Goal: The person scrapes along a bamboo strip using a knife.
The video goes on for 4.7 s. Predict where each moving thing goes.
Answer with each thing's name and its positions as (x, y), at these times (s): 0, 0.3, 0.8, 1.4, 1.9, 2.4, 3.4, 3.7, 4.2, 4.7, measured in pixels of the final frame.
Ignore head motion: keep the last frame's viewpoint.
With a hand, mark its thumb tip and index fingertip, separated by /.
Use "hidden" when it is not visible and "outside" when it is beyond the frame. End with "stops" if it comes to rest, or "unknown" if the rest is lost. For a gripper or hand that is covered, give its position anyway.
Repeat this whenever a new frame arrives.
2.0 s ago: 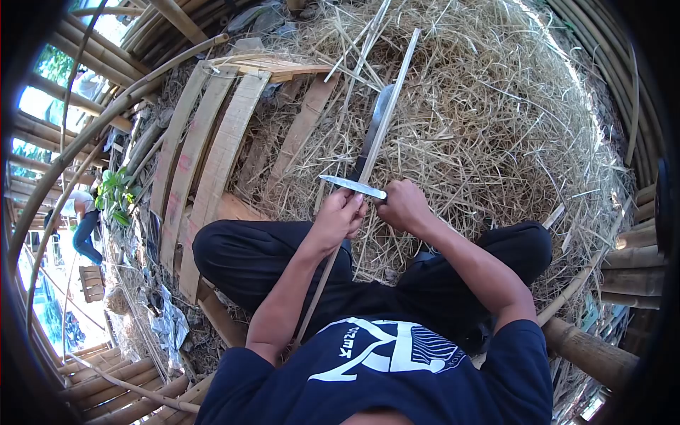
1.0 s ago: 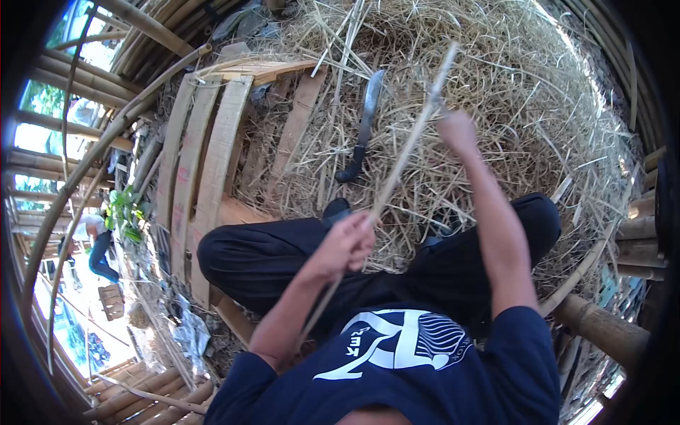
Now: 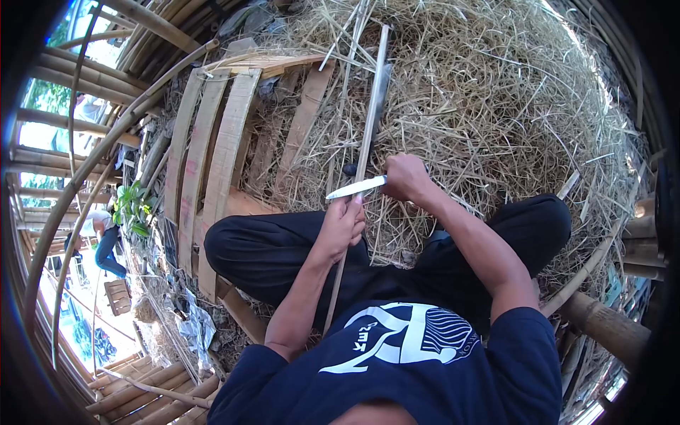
long thin bamboo strip: (360, 175) (353, 194) (346, 170) (364, 197) (343, 167) (357, 182) (348, 182) (364, 195) (339, 167) (353, 182)
small knife with black handle: (374, 183) (477, 99) (355, 188) (459, 93) (373, 175) (372, 184) (364, 186) (410, 126) (359, 178) (368, 175)
left hand: (360, 197)/(365, 202) (348, 235)/(351, 240) (346, 197)/(352, 196) (350, 254)/(358, 256) (339, 203)/(348, 200) (355, 208)/(362, 207) (350, 198)/(353, 200) (361, 221)/(367, 216) (340, 198)/(341, 191) (352, 203)/(352, 196)
right hand: (389, 182)/(396, 180) (471, 89)/(470, 101) (372, 196)/(378, 195) (450, 99)/(456, 112) (380, 181)/(392, 180) (387, 184)/(392, 182) (379, 185)/(385, 183) (421, 136)/(428, 138) (373, 183)/(381, 183) (385, 172)/(392, 171)

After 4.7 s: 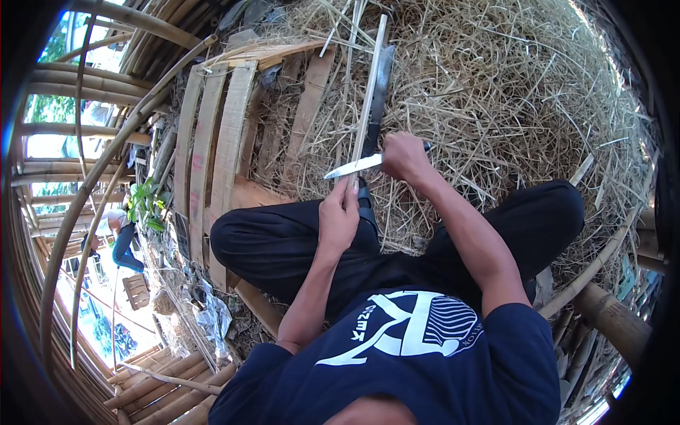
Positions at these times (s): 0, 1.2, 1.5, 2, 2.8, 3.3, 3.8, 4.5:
long thin bamboo strip: (355, 168) (356, 193) (357, 182) (353, 175) (349, 188) (351, 202) (322, 209) (355, 182)
small knife with black handle: (372, 160) (418, 100) (414, 112) (385, 129) (385, 133) (402, 126) (449, 92) (402, 90)
left hand: (354, 190)/(355, 182) (348, 257)/(350, 246) (353, 211)/(365, 211) (350, 205)/(351, 213) (344, 210)/(341, 211) (350, 225)/(346, 226) (319, 251)/(323, 257) (351, 204)/(357, 217)
right hand: (389, 157)/(396, 155) (423, 115)/(432, 118) (408, 129)/(412, 141) (399, 137)/(405, 136) (396, 143)/(404, 142) (411, 134)/(418, 134) (445, 105)/(452, 108) (375, 96)/(392, 118)

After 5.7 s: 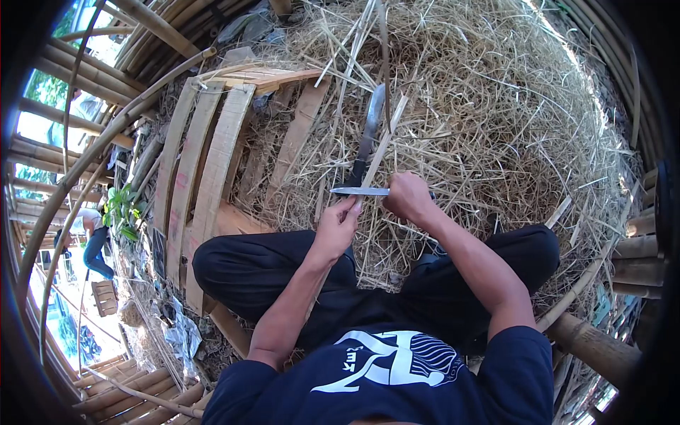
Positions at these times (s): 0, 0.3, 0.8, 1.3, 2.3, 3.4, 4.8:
long thin bamboo strip: (344, 218) (346, 221) (350, 239) (318, 233) (341, 217) (325, 219) (366, 224)
small knife with black handle: (377, 191) (386, 176) (410, 164) (441, 119) (382, 175) (372, 170) (430, 114)
left hand: (359, 205)/(367, 200) (362, 200)/(368, 190) (356, 242)/(360, 224) (319, 244)/(321, 219) (348, 214)/(348, 225) (328, 225)/(327, 217) (338, 236)/(367, 240)
right hand: (388, 195)/(397, 196) (401, 172)/(402, 175) (425, 158)/(426, 163) (443, 132)/(447, 138) (391, 184)/(399, 186) (387, 183)/(395, 183) (405, 111)/(408, 130)

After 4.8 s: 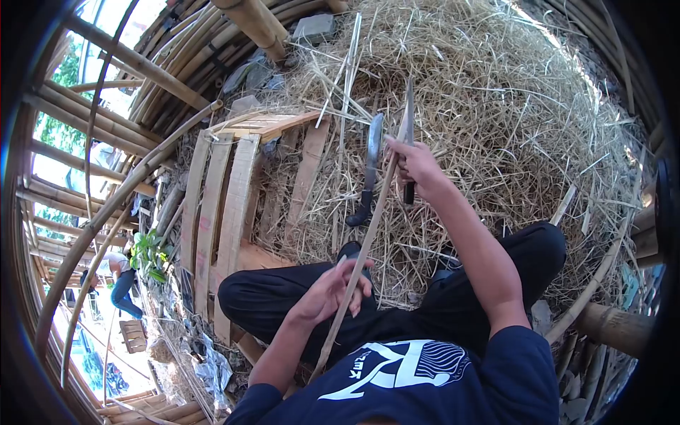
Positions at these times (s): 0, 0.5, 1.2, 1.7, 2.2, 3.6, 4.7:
long thin bamboo strip: (365, 246) (398, 193) (359, 225) (362, 234) (368, 245) (359, 247) (361, 229)
small knife with black handle: (410, 138) (449, 117) (387, 188) (374, 235) (381, 238) (406, 157) (376, 217)
left hand: (341, 260)/(370, 261) (345, 318)/(347, 329) (362, 243)/(362, 247) (361, 247)/(356, 248) (367, 253)/(359, 251) (364, 281)/(360, 275) (358, 254)/(354, 262)
right hand: (388, 140)/(393, 157) (434, 104)/(430, 124) (395, 196)/(404, 197) (386, 241)/(395, 240) (393, 241)/(400, 239) (400, 166)/(412, 177) (385, 223)/(400, 221)

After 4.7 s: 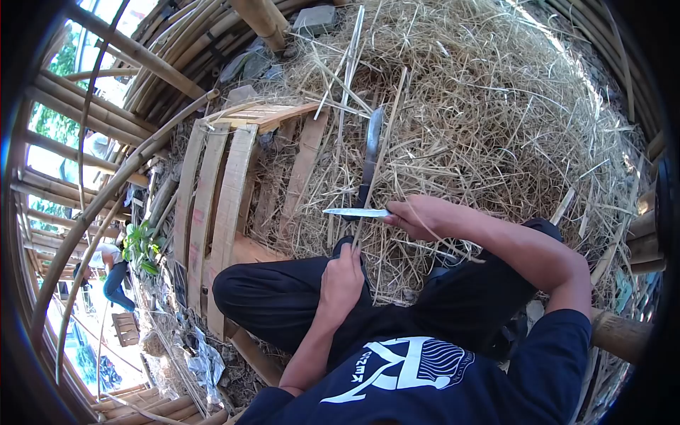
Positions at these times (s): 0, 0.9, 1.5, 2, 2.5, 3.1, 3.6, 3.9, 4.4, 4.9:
long thin bamboo strip: (360, 225) (339, 270) (349, 234) (332, 245) (350, 229) (340, 253) (347, 271) (332, 252) (360, 242) (343, 228)
small knife with black handle: (377, 214) (509, 100) (363, 215) (453, 84) (368, 212) (410, 132) (498, 87) (438, 106) (399, 154) (359, 211)
left hand: (358, 250)/(353, 259) (336, 306)/(336, 317) (351, 256)/(347, 235) (333, 279)/(333, 258) (350, 256)/(347, 233) (337, 293)/(338, 271) (340, 317)/(342, 295) (330, 287)/(335, 266) (354, 276)/(360, 258) (341, 250)/(334, 230)
right hand: (387, 220)/(401, 218) (509, 105)/(513, 108) (377, 223)/(387, 219) (459, 93)/(457, 106) (380, 214)/(395, 206) (413, 138)/(424, 148) (495, 91)/(501, 101) (431, 109)/(444, 128) (379, 156)/(393, 172) (369, 214)/(381, 208)

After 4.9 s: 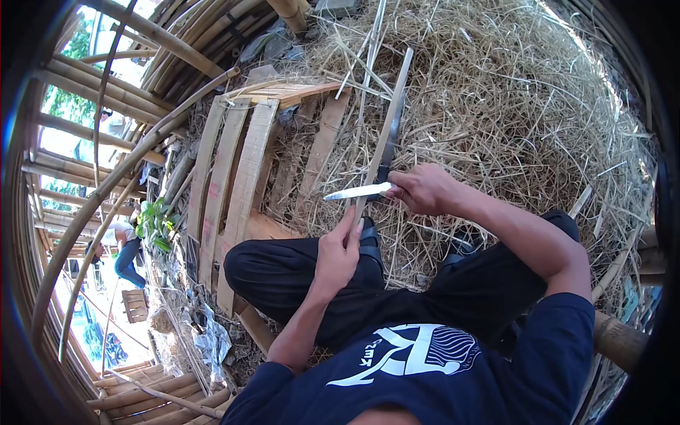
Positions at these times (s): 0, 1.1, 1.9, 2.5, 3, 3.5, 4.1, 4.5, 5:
long thin bamboo strip: (361, 204) (358, 220) (349, 228) (373, 206) (382, 206) (360, 206) (354, 213) (347, 207) (365, 203)
small knife with black handle: (378, 188) (433, 121) (441, 117) (404, 158) (421, 135) (367, 219) (380, 191) (400, 131) (370, 215)
left hand: (359, 226)/(353, 206) (352, 260)/(349, 231) (341, 264)/(338, 235) (370, 235)/(365, 206) (379, 248)/(376, 253) (361, 223)/(362, 234) (359, 237)/(356, 250) (347, 240)/(348, 256) (364, 223)/(361, 235)
right hand: (389, 191)/(401, 186) (440, 133)/(434, 136) (445, 124)/(444, 129) (382, 161)/(393, 181) (404, 132)/(417, 157) (377, 224)/(394, 222) (392, 197)/(404, 199) (401, 138)/(415, 151) (381, 221)/(397, 220)

